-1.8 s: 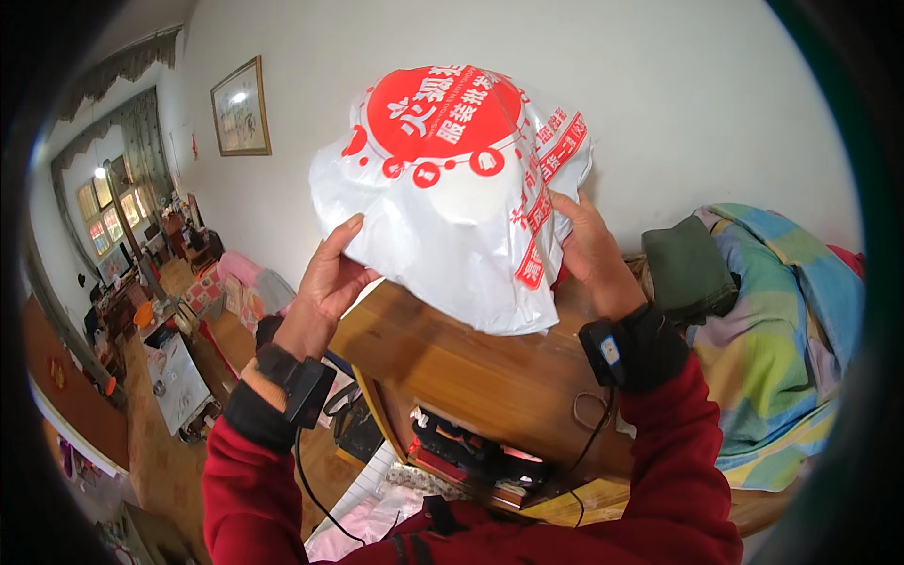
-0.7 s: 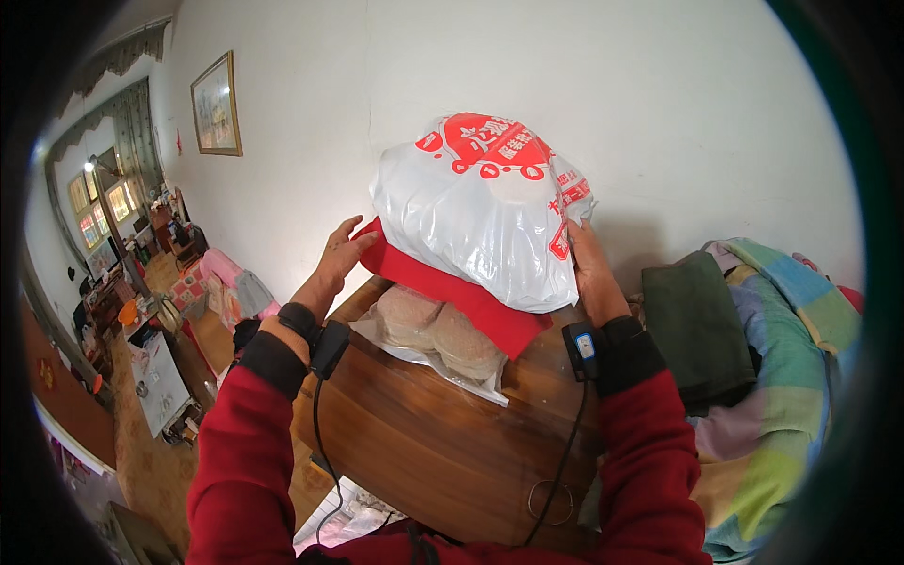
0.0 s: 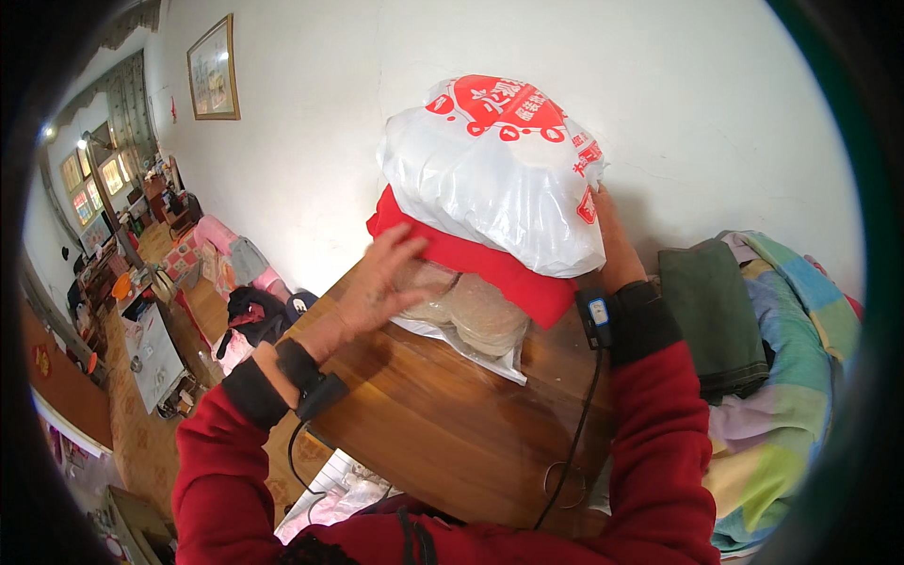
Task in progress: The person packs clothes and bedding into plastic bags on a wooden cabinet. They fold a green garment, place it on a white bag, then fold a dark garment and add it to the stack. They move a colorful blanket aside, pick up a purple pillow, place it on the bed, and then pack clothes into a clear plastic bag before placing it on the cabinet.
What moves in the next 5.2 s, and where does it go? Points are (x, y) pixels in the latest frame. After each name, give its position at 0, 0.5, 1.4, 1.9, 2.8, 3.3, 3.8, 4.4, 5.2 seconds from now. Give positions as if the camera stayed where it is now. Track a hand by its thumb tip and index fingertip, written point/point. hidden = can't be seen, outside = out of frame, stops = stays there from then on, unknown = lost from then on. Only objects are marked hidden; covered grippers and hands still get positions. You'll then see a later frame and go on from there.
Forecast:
white plastic bag with red print: (494, 172) (439, 176) (468, 172) (478, 170) (555, 169) (536, 173) (460, 168) (391, 187) (240, 229)
folded dark green garment: (712, 319) (712, 319) (712, 319) (712, 319) (712, 319) (712, 319) (712, 319) (691, 316) (715, 280)
clear plastic bag of beige clothes: (466, 318) (424, 309) (453, 298) stops
left hand: (423, 297)/(427, 238) (474, 356)/(503, 330) (478, 338)/(504, 316) (475, 325)/(500, 298) (439, 147)/(424, 117) (430, 161)/(415, 144) (471, 233)/(483, 169) (446, 248)/(467, 196) (431, 263)/(448, 218)
right hand: (576, 180)/(571, 171) (595, 178)/(564, 176) (555, 191)/(572, 167) (549, 200)/(568, 175) (499, 264)/(544, 197) (532, 266)/(550, 198) (534, 266)/(555, 195) (676, 265)/(700, 231) (742, 282)/(748, 266)

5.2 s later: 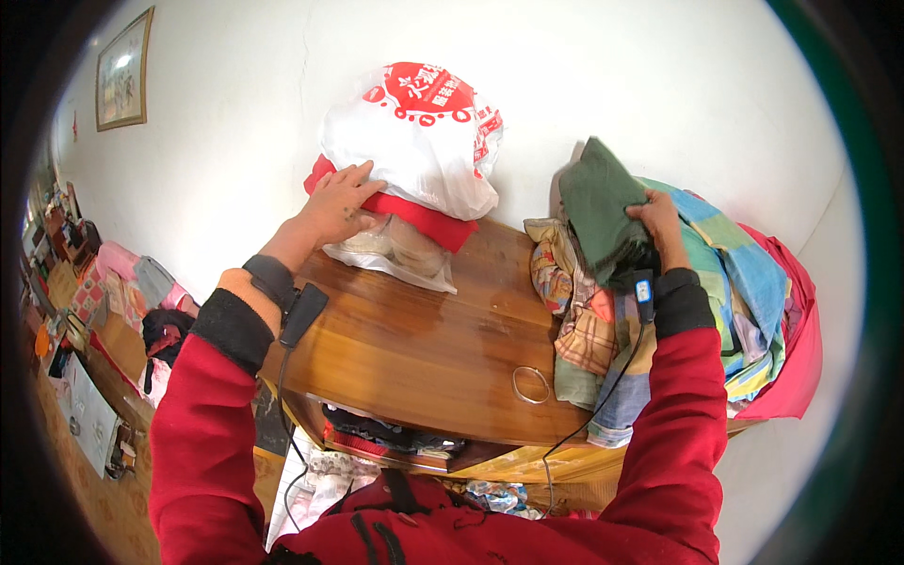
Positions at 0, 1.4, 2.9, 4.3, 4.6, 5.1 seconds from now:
folded dark green garment: (607, 212) (459, 203) (528, 105) (412, 63) stops
left hand: (370, 224)/(381, 183) (429, 175)/(433, 166) (338, 233)/(342, 221) (238, 249)/(249, 239) (232, 251)/(243, 241) (229, 253)/(239, 244)
right hand: (630, 212)/(634, 200) (516, 224)/(512, 196) (559, 117)/(552, 99) (460, 87)/(444, 57) (479, 87)/(460, 65) (476, 86)/(462, 58)

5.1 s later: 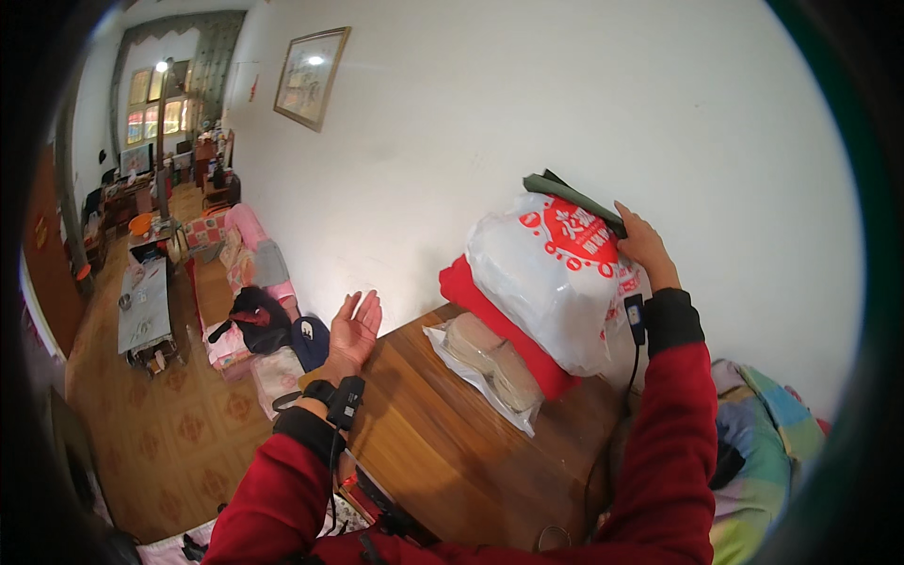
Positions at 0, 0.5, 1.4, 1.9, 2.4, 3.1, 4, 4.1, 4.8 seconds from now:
folded dark green garment: (575, 199) (568, 193) (589, 208) (599, 211) stops
small black garment with grey stripes: (727, 463) (727, 463) (727, 463) (692, 442) (696, 427) (453, 406) (452, 382) (452, 382) (501, 348)
left hand: (347, 296)/(360, 293) (339, 292)/(352, 290) (348, 287)/(361, 285) (374, 298)/(389, 297) (390, 325)/(406, 324) (456, 372)/(492, 391) (431, 358)/(465, 358) (433, 358)/(466, 358) (470, 347)/(493, 329)
right hand: (624, 236)/(618, 203) (620, 235)/(618, 229) (650, 273)/(651, 250) (720, 439)/(721, 435) (716, 402)/(722, 400) (491, 352)/(492, 338) (477, 393)/(482, 391) (479, 393)/(483, 392) (518, 350)/(526, 347)

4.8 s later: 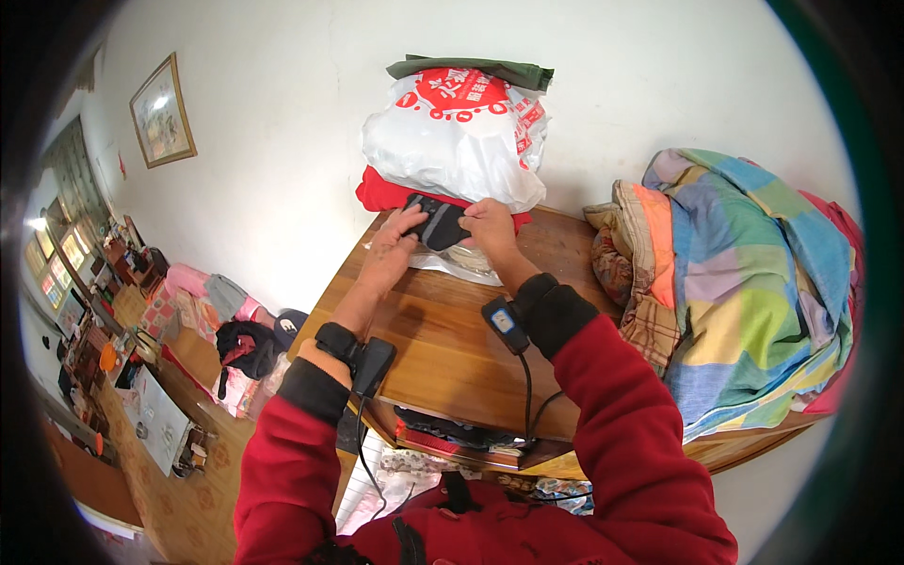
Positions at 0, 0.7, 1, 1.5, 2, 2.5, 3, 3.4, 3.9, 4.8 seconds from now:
blue, green and yellow checked blanket: (749, 290) (749, 290) (749, 290) (749, 290) (749, 290) (749, 290) (749, 290) (749, 290) (750, 294) (729, 285)
left hand: (413, 239)/(424, 213) (430, 248)/(440, 224) (414, 243)/(435, 222) (430, 245)/(433, 226) (451, 237)/(437, 216) (430, 239)/(416, 212) (429, 240)/(421, 212) (430, 249)/(427, 222) (386, 255)/(388, 229) (535, 373)/(538, 359)
right hand: (459, 221)/(465, 215) (479, 237)/(468, 216) (477, 233)/(465, 213) (478, 222)/(466, 203) (476, 220)/(468, 205) (475, 230)/(470, 219) (472, 246)/(461, 230) (486, 240)/(480, 229) (751, 239)/(764, 217) (747, 311)/(758, 297)

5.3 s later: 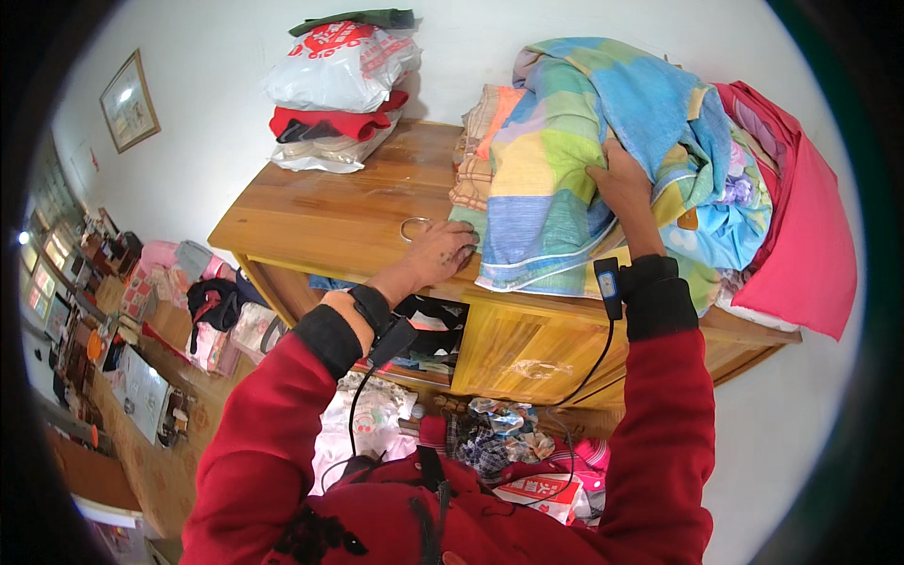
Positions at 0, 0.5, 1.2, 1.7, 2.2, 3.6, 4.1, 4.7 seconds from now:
blue, green and yellow checked blanket: (593, 162) (591, 161) (607, 161) (597, 168) (604, 168) (525, 164) (564, 191) (562, 186)
pair of wooden back scratchers: hidden hidden hidden hidden hidden (690, 166) (684, 167) (678, 187)
left hand: (466, 259)/(471, 243) (442, 246)/(444, 225) (324, 212)/(326, 206) (287, 207)/(291, 194) (355, 184)/(360, 168) (449, 120)/(449, 88) (546, 196)/(561, 142) (561, 215)/(556, 152)
right hand: (591, 169)/(604, 157) (598, 170)/(610, 157) (604, 176)/(619, 161) (607, 158)/(617, 141) (681, 132)/(695, 123) (606, 162)/(625, 126) (675, 202)/(687, 181) (679, 216)/(675, 206)

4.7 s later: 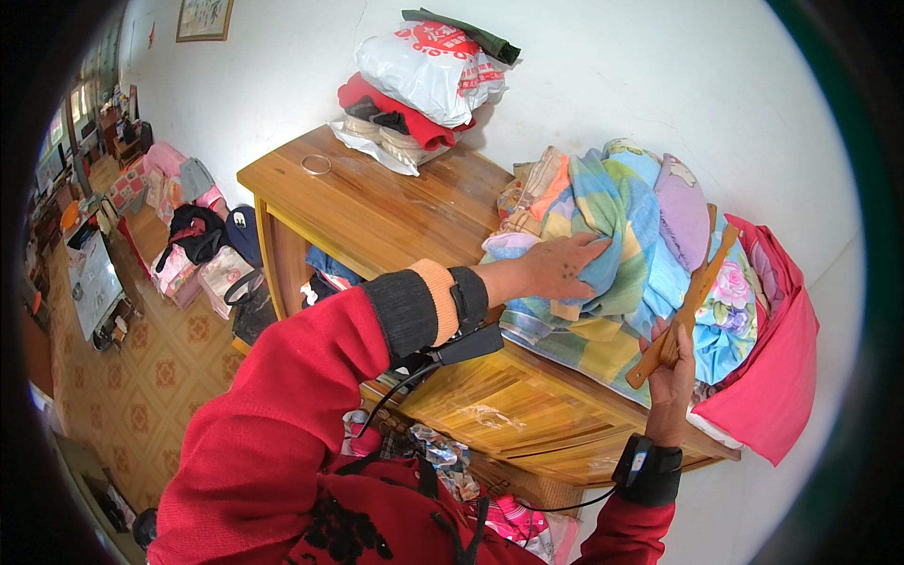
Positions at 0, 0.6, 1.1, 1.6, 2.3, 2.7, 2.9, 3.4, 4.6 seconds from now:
blue, green and yellow checked blanket: (593, 268) (593, 269) (591, 272) (563, 255) (565, 246) stops
pair of wooden back scratchers: (688, 304) (698, 302) (735, 307) (590, 222) (388, 138) (346, 143) (358, 158) (357, 174) (351, 168)
left hand: (590, 295)/(604, 240) (593, 297)/(598, 234) (578, 272)/(593, 227) (520, 266)/(537, 235) (389, 265)/(398, 245) (343, 233)/(349, 219) (337, 228)/(343, 216) (332, 216)/(339, 206) (353, 216)/(361, 208)
right hand: (680, 327)/(678, 318) (693, 321)/(698, 309) (729, 318)/(757, 316) (597, 249)/(634, 212) (390, 184)/(403, 141) (388, 207)/(396, 179) (390, 214)/(403, 187) (389, 214)/(400, 201) (397, 238)/(396, 220)

